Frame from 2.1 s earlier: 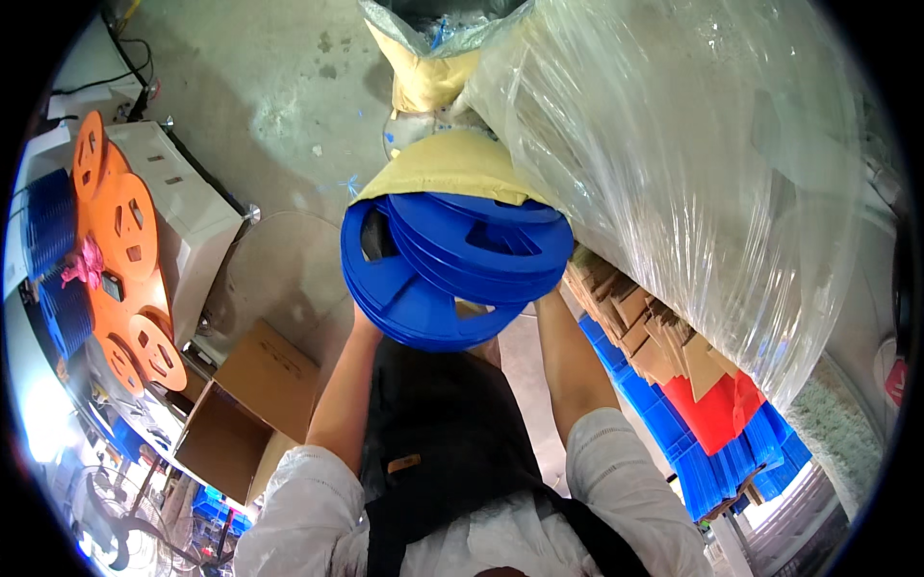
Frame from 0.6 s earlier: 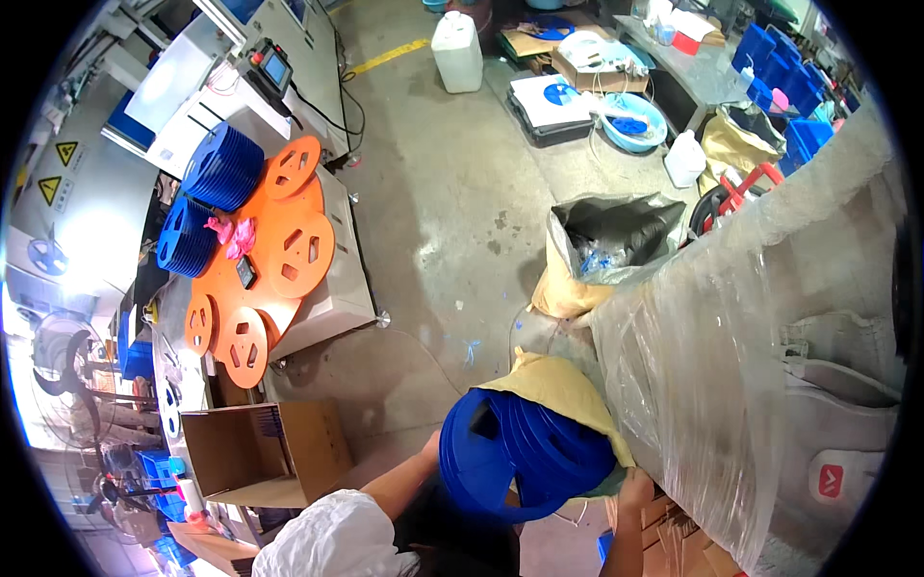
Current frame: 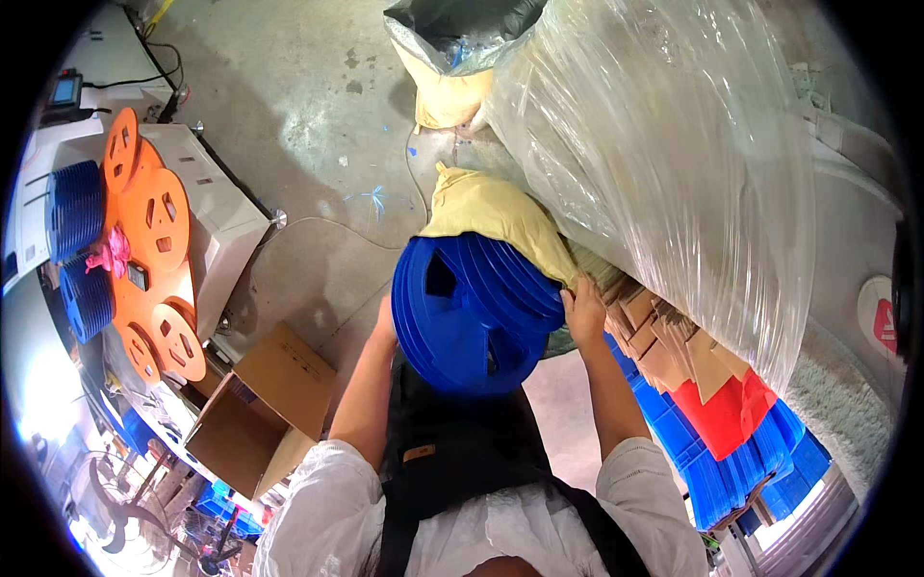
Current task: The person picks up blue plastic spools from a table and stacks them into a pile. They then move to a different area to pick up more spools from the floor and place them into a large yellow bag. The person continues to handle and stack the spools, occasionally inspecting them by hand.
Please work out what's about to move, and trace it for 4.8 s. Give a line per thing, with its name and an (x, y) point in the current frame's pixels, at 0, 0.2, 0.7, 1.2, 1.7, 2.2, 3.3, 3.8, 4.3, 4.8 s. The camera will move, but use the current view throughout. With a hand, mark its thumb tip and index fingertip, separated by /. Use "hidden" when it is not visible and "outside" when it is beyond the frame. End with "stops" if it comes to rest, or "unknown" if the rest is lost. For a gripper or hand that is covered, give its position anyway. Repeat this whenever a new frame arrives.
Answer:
large yellow woven bag: (494, 213) (499, 209) (492, 184) (457, 206) (458, 211) (466, 215) (461, 229) stops
stack of blue plastic spools: (476, 310) (471, 292) (487, 268) (519, 259) (541, 244) (514, 223) (517, 199) (514, 235) hidden hidden
small bunch of blue plastic spools: hidden hidden hidden hidden (524, 290) (554, 268) (668, 304) (582, 281) (513, 265) (528, 261)
left hand: (417, 292)/(422, 285) (411, 267)/(420, 259) (433, 257)/(436, 245) (466, 249)/(462, 236) (461, 227)/(463, 205) (449, 242)/(446, 221) (566, 243)/(584, 216) (539, 277)/(546, 258) (535, 269)/(542, 252) (531, 287)/(535, 258)
right hand: (563, 293)/(577, 278) (564, 282)/(577, 272) (594, 273)/(596, 280) (557, 294)/(571, 269) (562, 368)/(550, 341) (605, 328)/(611, 296) (680, 413)/(704, 402) (615, 377)/(624, 356) (541, 334)/(526, 309) (543, 318)/(532, 290)

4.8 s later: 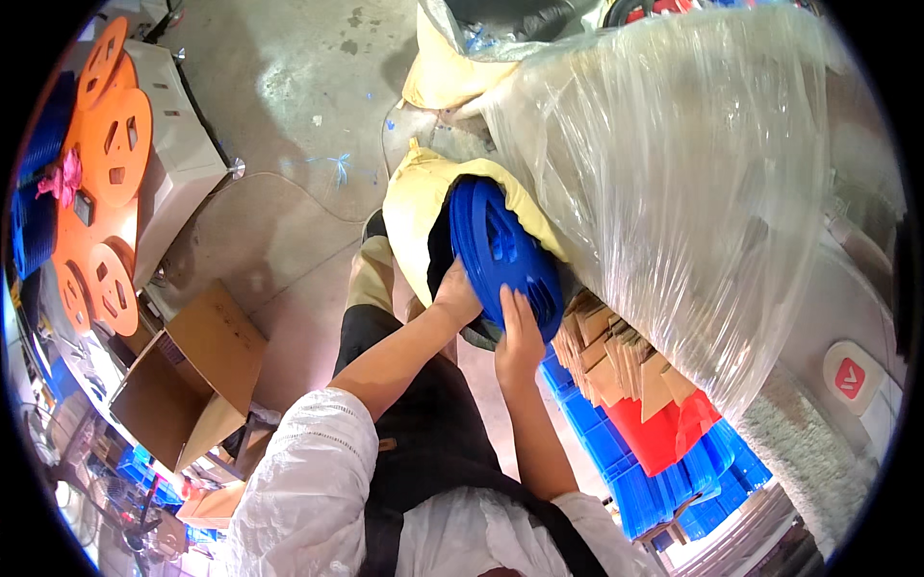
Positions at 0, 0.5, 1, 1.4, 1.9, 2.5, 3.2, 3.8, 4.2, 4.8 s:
large yellow woven bag: (430, 213) (430, 213) (448, 206) (435, 229) (435, 229) hidden hidden hidden hidden hidden
tall stack of blue plastic spools: (35, 231) (35, 231) (35, 231) (35, 231) (35, 231) (35, 231) (36, 210) (45, 208) (23, 254) (77, 392)
left hand: (496, 286)/(504, 258) (488, 283)/(499, 256) (468, 298)/(487, 272) (346, 342)/(337, 331) (312, 370)/(313, 363) (331, 403)/(339, 399) (197, 377)/(203, 368) (204, 388)/(210, 380) (213, 385)/(218, 376) (198, 425)/(197, 419)
right hand: (509, 319)/(505, 290) (472, 282)/(503, 242) (539, 298)/(579, 284) (504, 319)/(516, 286) (390, 326)/(377, 301) (133, 282)/(137, 272) (48, 262)/(47, 243) (63, 251)/(59, 235) (38, 296)/(40, 286) unknown

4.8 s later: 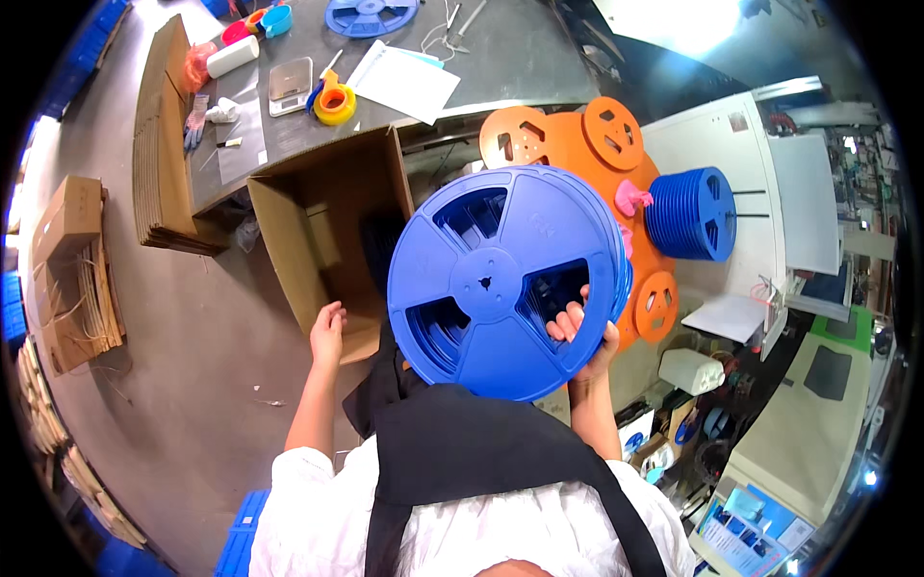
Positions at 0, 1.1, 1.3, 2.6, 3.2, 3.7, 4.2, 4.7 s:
tall stack of blue plastic spools: (505, 283) (612, 354) (603, 339) (587, 349) (589, 328) (593, 326) (580, 343) (561, 353)
small stack of blue plastic spools: hidden hidden hidden (496, 274) (334, 251) (522, 259) (544, 300) (394, 294)
left hand: (337, 315)/(339, 304) (534, 364)/(559, 361) (511, 353)/(541, 351) (411, 347)/(420, 326) (416, 334)/(416, 311) (468, 355)/(483, 334) (451, 337)/(460, 327) (336, 363)/(338, 351)
right hand: (614, 324)/(586, 289) (664, 424)/(661, 395) (666, 403)/(659, 371) (651, 399)/(641, 365) (673, 419)/(670, 383) (684, 388)/(672, 351) (667, 345)/(645, 317) (630, 379)/(613, 356)

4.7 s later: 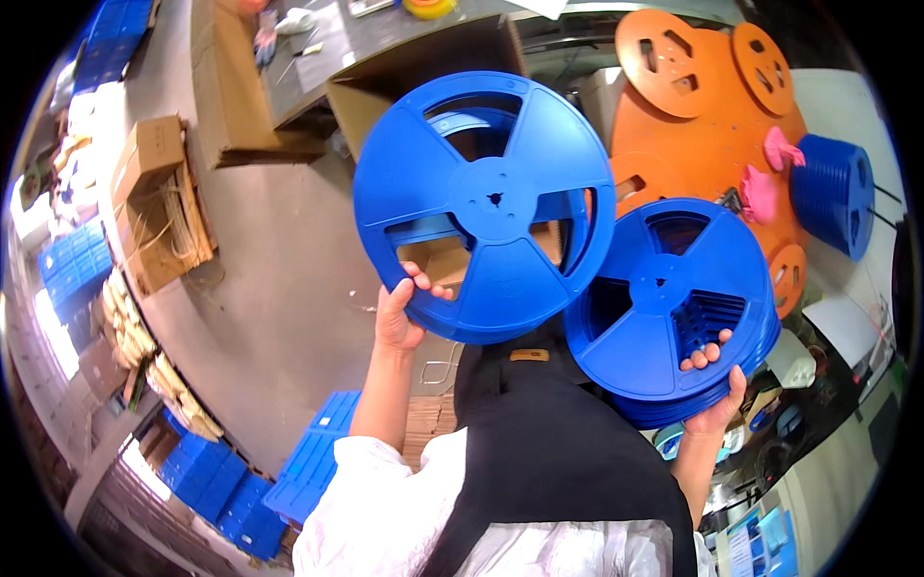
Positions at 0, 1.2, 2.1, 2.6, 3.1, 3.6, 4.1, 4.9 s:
tall stack of blue plastic spools: (670, 306) (670, 301) (676, 277) (688, 282) (665, 286) (666, 279) (669, 261) (671, 264)
small stack of blue plastic spools: (484, 206) (448, 197) (543, 170) (549, 181) (490, 191) (466, 181) (436, 184) (571, 194)
left hand: (406, 282)/(411, 268) (382, 261)/(385, 246) (531, 299)/(562, 268) (495, 259)/(510, 238) (377, 254)/(392, 230) (377, 262)/(391, 234) (450, 249)/(438, 229) (517, 298)/(541, 269)
right hand: (738, 368)/(726, 330) (744, 399)/(727, 368) (771, 359)/(753, 331) (754, 307)/(727, 271) (740, 331)/(723, 303) (742, 344)/(725, 312) (756, 393)/(742, 367) (763, 281)/(731, 247)

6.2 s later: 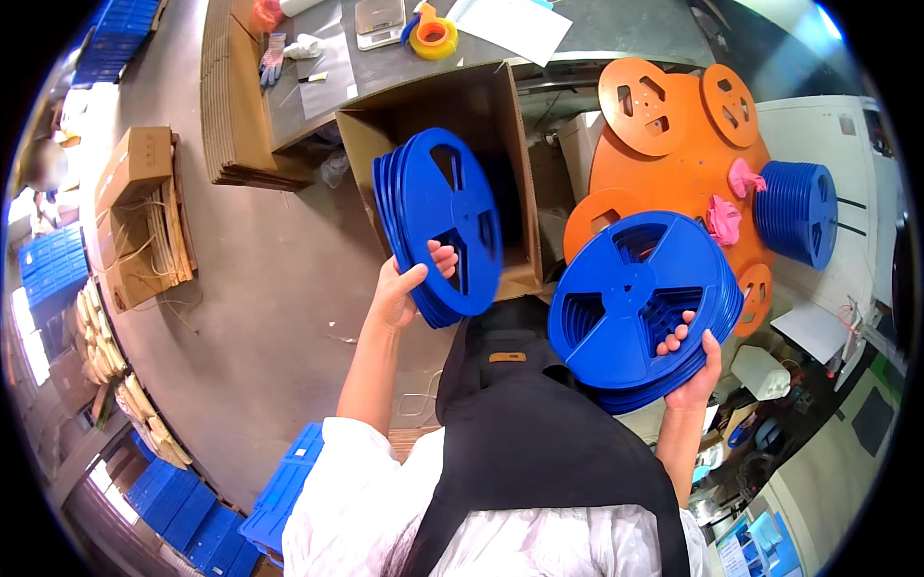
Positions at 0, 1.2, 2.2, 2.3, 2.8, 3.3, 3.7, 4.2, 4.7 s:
tall stack of blue plastic spools: (642, 307) (624, 308) (723, 323) (723, 333) (708, 349) (699, 346) (714, 338) (731, 340) (712, 344)
small stack of blue plastic spools: (437, 226) (488, 196) (560, 237) stops
small stack of blue plastic spools: hidden hidden (685, 300) (680, 281) (645, 259) (622, 240) (501, 208) (654, 273) (615, 265)
left hand: (425, 264)/(433, 242) (467, 224)/(457, 210) (585, 313)/(610, 310) (576, 315)/(600, 311) (553, 314)/(559, 288) (544, 317)/(549, 288) (545, 311)/(534, 289) (569, 345)/(606, 346) (542, 276)/(553, 262)
right hand: (710, 331)/(690, 313) (690, 360)/(670, 349) (779, 361)/(761, 330) (775, 353)/(754, 321) (749, 376)/(739, 356) (739, 382)/(730, 367) (756, 437)/(745, 421) (782, 398)/(766, 384) (751, 349)/(734, 333)

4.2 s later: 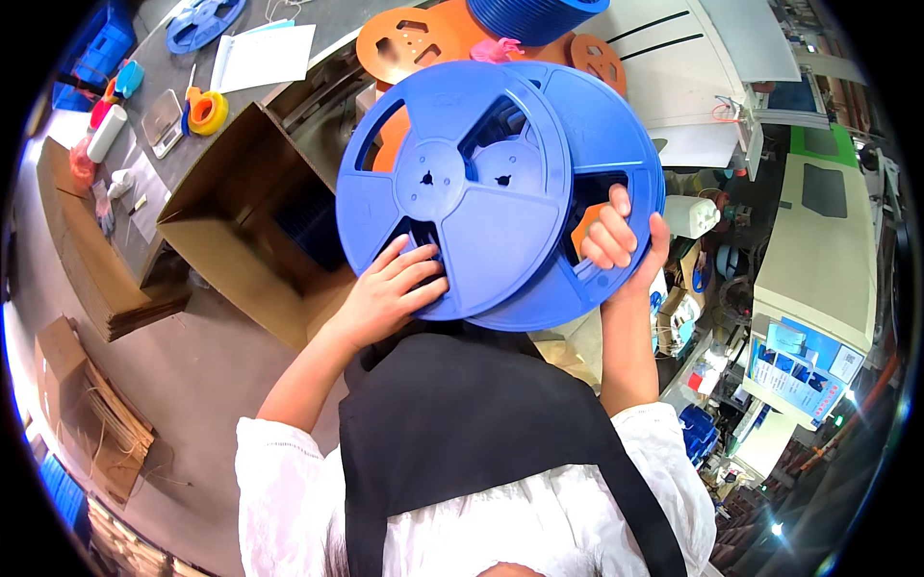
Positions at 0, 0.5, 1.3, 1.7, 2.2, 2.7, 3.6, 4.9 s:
tall stack of blue plastic spools: (556, 199) (553, 215) (529, 229) (528, 202) (531, 195) (539, 206) (526, 224) (529, 188)
small stack of blue plastic spools: (450, 190) (398, 209) (340, 210) (290, 241) (389, 163) (429, 192) (331, 213) (377, 166)
left hand: (415, 302)/(441, 283) (331, 261)/(346, 242) (270, 291)/(282, 260) (344, 286)/(326, 275) (396, 303)/(415, 273) (414, 302)/(421, 278) (265, 305)/(271, 275) (402, 303)/(410, 276)
right hand: (662, 217)/(632, 215) (600, 194)/(572, 192) (581, 234)/(571, 221) (650, 241)/(626, 235) (659, 218)/(629, 218) (642, 175)/(603, 173) (571, 222)/(558, 211) (662, 170)/(611, 166)

